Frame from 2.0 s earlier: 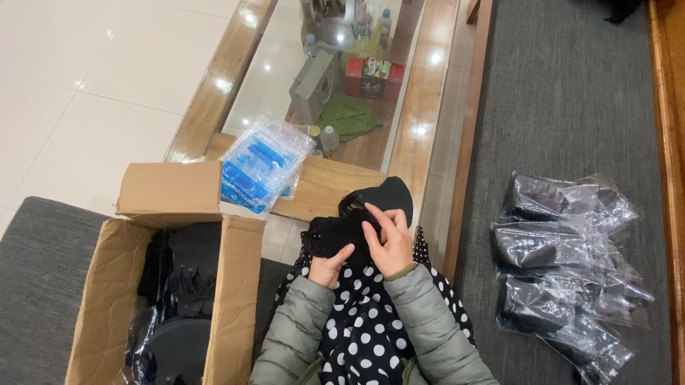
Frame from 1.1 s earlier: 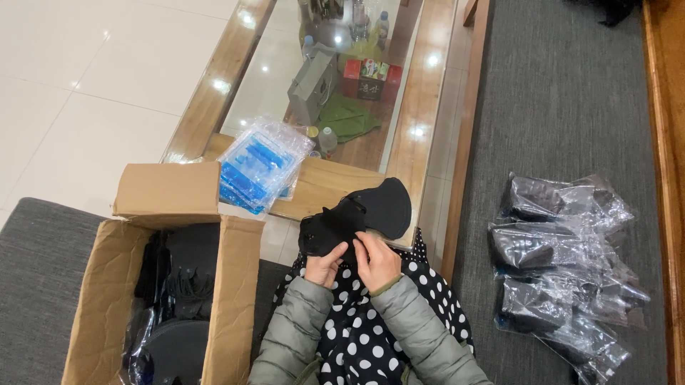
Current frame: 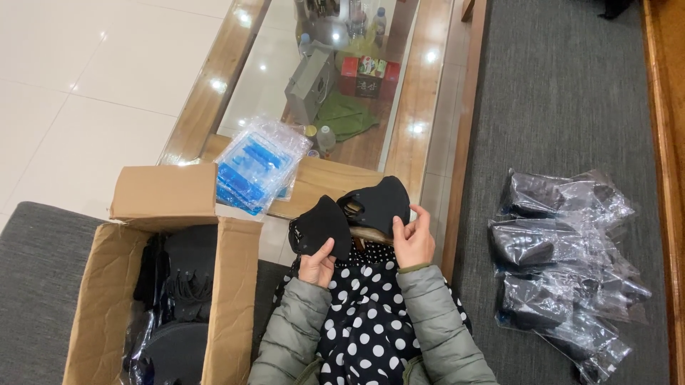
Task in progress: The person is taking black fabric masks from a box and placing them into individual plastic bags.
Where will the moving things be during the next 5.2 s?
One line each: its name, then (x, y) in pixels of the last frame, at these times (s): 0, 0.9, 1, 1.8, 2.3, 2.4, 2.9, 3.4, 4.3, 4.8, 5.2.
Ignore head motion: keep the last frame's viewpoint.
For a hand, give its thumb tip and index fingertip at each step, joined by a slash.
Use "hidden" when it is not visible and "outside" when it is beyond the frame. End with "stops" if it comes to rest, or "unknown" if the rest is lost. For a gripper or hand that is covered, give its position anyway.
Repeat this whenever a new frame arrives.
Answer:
stack of black fabric masks: (322, 228) (333, 230) (333, 230) (337, 235) (333, 240) (332, 240) (322, 235) (320, 234) (323, 228) stops
black fabric mask: hidden hidden hidden hidden (339, 238) (339, 237) (341, 224) (346, 222) (381, 203) stops
left hand: (332, 239)/(321, 225) (343, 241)/(332, 226) (342, 240)/(331, 226) (351, 241)/(341, 234) (358, 245)/(347, 231) (358, 246)/(347, 231) (345, 239)/(333, 227) (339, 238)/(327, 223) stops
right hand: (399, 219)/(412, 209) (386, 220)/(395, 206) (386, 220)/(395, 206) (373, 224)/(377, 210) (359, 231)/(359, 220) (356, 231)/(357, 226) (351, 246)/(353, 240) (376, 230)/(377, 222) (399, 220)/(405, 210) (390, 222)/(400, 206) (388, 222)/(398, 205)

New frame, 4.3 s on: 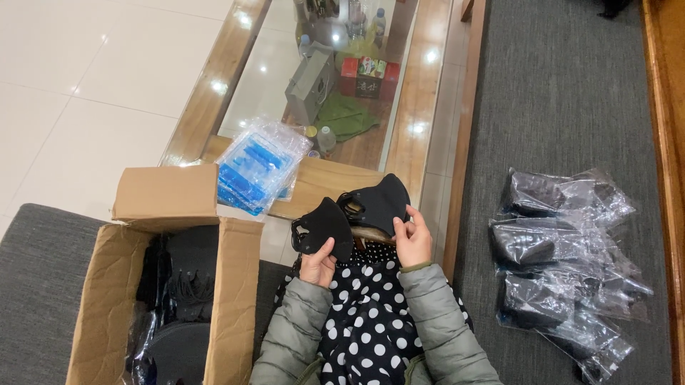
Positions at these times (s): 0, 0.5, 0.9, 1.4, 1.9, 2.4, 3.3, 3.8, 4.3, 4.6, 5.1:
stack of black fabric masks: (324, 228) (327, 229) (327, 229) (334, 229) (337, 234) (335, 237) (325, 234) stops
black fabric mask: hidden hidden hidden hidden hidden (343, 233) (341, 223) (380, 200) stops
left hand: (331, 238)/(320, 224) (334, 237)/(324, 223) (335, 238)/(325, 223) (342, 236)/(330, 222) (350, 238)/(339, 225) (359, 244)/(347, 229) (347, 241)/(334, 225) (327, 237)/(318, 224) (333, 238)/(323, 224) stops
right hand: (399, 220)/(406, 209) (391, 222)/(401, 206) (389, 222)/(399, 205) (388, 222)/(398, 204) (387, 220)/(392, 204) (361, 224)/(362, 211) (363, 238)/(362, 233) (396, 217)/(398, 213) (399, 219)/(412, 207) (389, 221)/(399, 206) (388, 220)/(396, 206)

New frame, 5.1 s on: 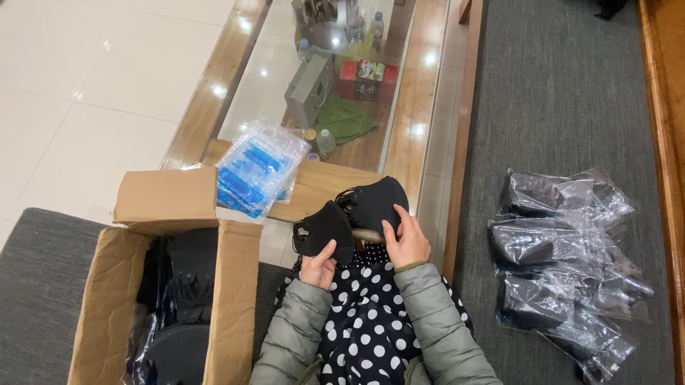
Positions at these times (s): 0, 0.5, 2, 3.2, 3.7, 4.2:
stack of black fabric masks: (325, 232) (326, 232) (336, 243) (322, 239) (323, 229) (324, 231)
black fabric mask: hidden hidden (342, 237) (342, 221) (378, 203) (376, 206)
left hand: (333, 240)/(322, 225) (334, 241)/(323, 226) (357, 249)/(348, 237) (343, 247)/(332, 235) (332, 246)/(323, 234) (334, 248)/(325, 235)
right hand: (386, 222)/(395, 207) (387, 221)/(396, 207) (355, 230)/(357, 210) (366, 232)/(365, 227) (391, 218)/(396, 213) (394, 219)/(405, 202)

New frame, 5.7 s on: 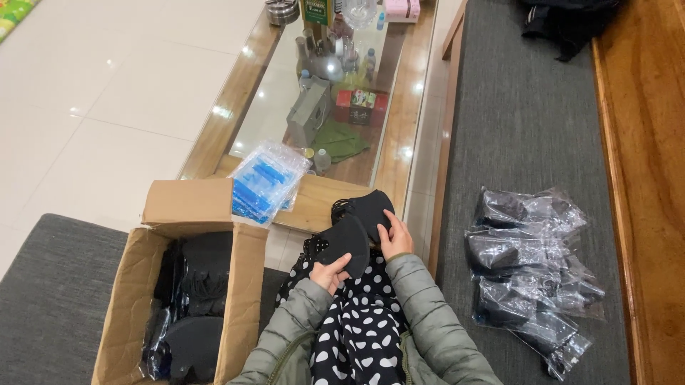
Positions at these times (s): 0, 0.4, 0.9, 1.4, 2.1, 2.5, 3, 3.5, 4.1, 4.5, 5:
stack of black fabric masks: (344, 245) (349, 246) (350, 249) (331, 242) (314, 235) (319, 231) (330, 230) (336, 234) (339, 236) (338, 233) (342, 231)
black fabric mask: hidden (351, 242) (355, 243) (349, 231) (371, 210) (370, 209) (371, 206) (373, 206) (372, 207) (372, 204) (373, 197)
left hand: (353, 257)/(345, 246) (365, 255)/(353, 243) (366, 257)/(357, 248) (357, 246)/(347, 241) (325, 244)/(313, 243) (332, 240)/(319, 237) (342, 237)/(327, 232) (349, 241)/(336, 236) (353, 245)/(338, 238) (350, 240)/(338, 235) (352, 239)/(340, 235)
right hand: (381, 224)/(385, 210) (371, 225)/(373, 213) (367, 231)/(371, 225) (362, 247)/(361, 242) (382, 224)/(384, 225) (378, 225)/(389, 223) (378, 223)/(384, 209) (378, 223)/(385, 208) (377, 223)/(384, 209) (377, 223)/(384, 209) (369, 218)/(373, 208)

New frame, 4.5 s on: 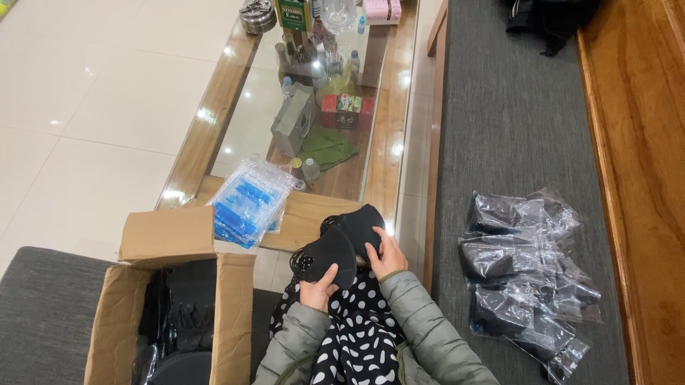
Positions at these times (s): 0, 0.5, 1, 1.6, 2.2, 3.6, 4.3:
stack of black fabric masks: (329, 256) (332, 253) (339, 258) (342, 268) (321, 263) (318, 248) (322, 248)
black fabric mask: hidden hidden (343, 253) (347, 261) (338, 254) (361, 229) (361, 228)
left hand: (341, 263)/(329, 257) (343, 262)/(330, 257) (345, 269)/(343, 254) (353, 276)/(353, 265) (345, 262)/(333, 253) (327, 260)/(309, 254) (330, 262)/(315, 253)
right hand: (368, 244)/(374, 227) (358, 242)/(363, 230) (357, 246)/(360, 226) (360, 244)/(358, 242) (349, 260)/(353, 249) (374, 237)/(384, 227) (371, 238)/(377, 225)

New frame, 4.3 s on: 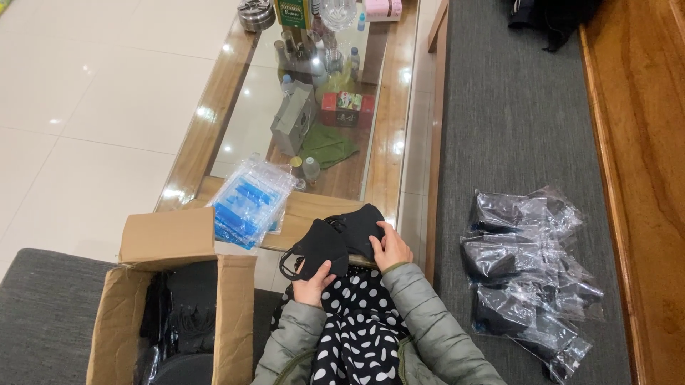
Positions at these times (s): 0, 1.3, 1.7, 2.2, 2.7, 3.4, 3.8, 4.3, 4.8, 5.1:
stack of black fabric masks: (322, 248) (334, 251) (343, 261) (342, 266) (320, 260) (300, 249) (311, 250) (319, 250) stops
black fabric mask: hidden (337, 247) (346, 257) (348, 260) (336, 250) (356, 225) stops
left hand: (330, 262)/(316, 253) (343, 260)/(332, 252) (353, 268)/(345, 261) (355, 270)/(347, 263) (342, 259)/(331, 252) (309, 257)/(289, 260) (318, 260)/(303, 258) (327, 258)/(313, 254) stops
right hand: (372, 238)/(378, 225) (351, 254)/(354, 234) (354, 243)/(359, 220) (354, 242)/(354, 239) (349, 254)/(351, 248) (369, 231)/(372, 230) (374, 232)/(378, 230) (374, 234)/(381, 224) (372, 235)/(372, 224) (372, 235)/(372, 224)

